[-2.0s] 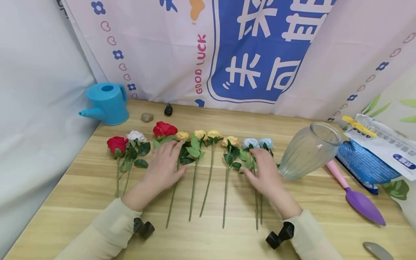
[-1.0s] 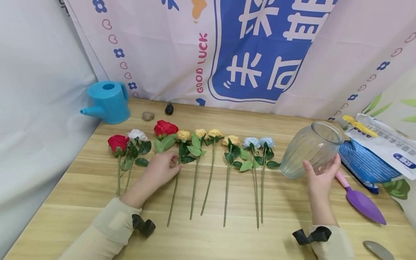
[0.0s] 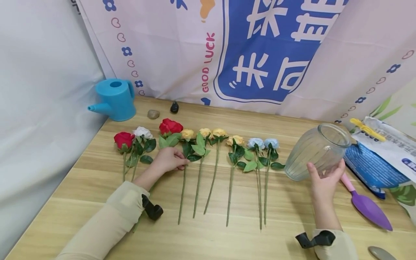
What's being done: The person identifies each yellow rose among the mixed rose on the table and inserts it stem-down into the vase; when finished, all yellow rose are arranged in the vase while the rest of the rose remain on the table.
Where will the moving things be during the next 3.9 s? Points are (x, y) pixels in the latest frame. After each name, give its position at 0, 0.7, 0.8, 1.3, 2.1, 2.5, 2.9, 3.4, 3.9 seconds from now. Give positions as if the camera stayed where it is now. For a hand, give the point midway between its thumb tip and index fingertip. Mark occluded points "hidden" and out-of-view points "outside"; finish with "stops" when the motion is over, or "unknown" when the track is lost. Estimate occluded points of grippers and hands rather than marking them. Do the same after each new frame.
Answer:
yellow rose: (186, 160) (191, 145) (195, 141) (225, 118) (316, 56) (323, 80) (327, 109) (334, 127) (329, 123)
left hand: (182, 161) (187, 146) (190, 140) (221, 120) (311, 63) (319, 85) (321, 112) (319, 117) (290, 114)

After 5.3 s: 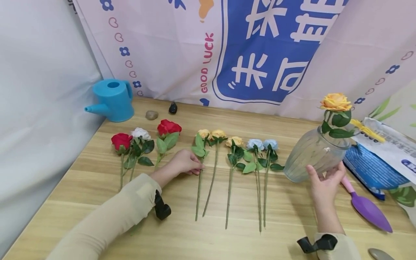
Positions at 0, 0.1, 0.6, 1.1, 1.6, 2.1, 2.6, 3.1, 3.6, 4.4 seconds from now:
yellow rose: (202, 162) (201, 162) (205, 150) (226, 115) (264, 91) (302, 64) (313, 94) (321, 117) (319, 112) (327, 121)
left hand: (197, 168) (197, 167) (201, 156) (222, 128) (262, 102) (299, 75) (311, 102) (318, 123) (314, 119) (314, 118)

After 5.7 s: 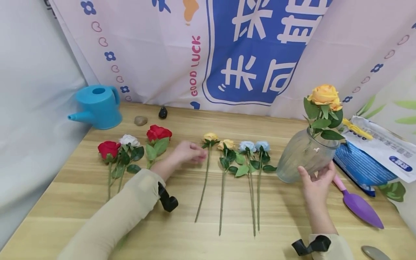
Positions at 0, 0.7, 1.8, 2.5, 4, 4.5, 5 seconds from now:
yellow rose: (208, 166) (209, 166) (213, 143) (261, 108) (314, 122) (310, 118) (313, 118)
left hand: (202, 152) (204, 169) (209, 145) (257, 110) (309, 125) (305, 119) (304, 117)

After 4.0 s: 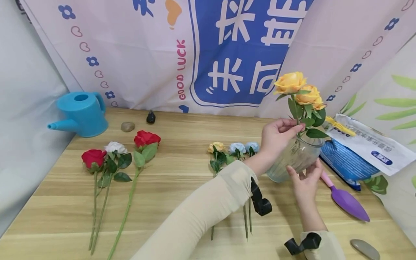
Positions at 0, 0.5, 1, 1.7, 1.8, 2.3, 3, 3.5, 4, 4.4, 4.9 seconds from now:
yellow rose: (297, 121) (293, 118) (295, 118) (297, 120) (298, 131) stops
yellow rose: (216, 167) (216, 167) (216, 167) (216, 167) (216, 167) (216, 167) (216, 167) (208, 181) (207, 170) (223, 137) (279, 101)
left hand: (294, 124) (290, 119) (289, 117) (288, 121) (284, 121) (225, 125) (210, 177) (211, 178) (213, 168) (233, 140) (278, 100)

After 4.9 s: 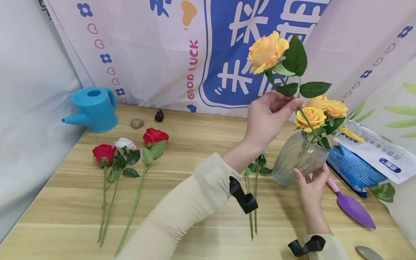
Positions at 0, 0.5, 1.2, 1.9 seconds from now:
yellow rose: (297, 103) (304, 113) (317, 125) (314, 134)
left hand: (291, 102) (301, 115) (312, 128) (311, 132)

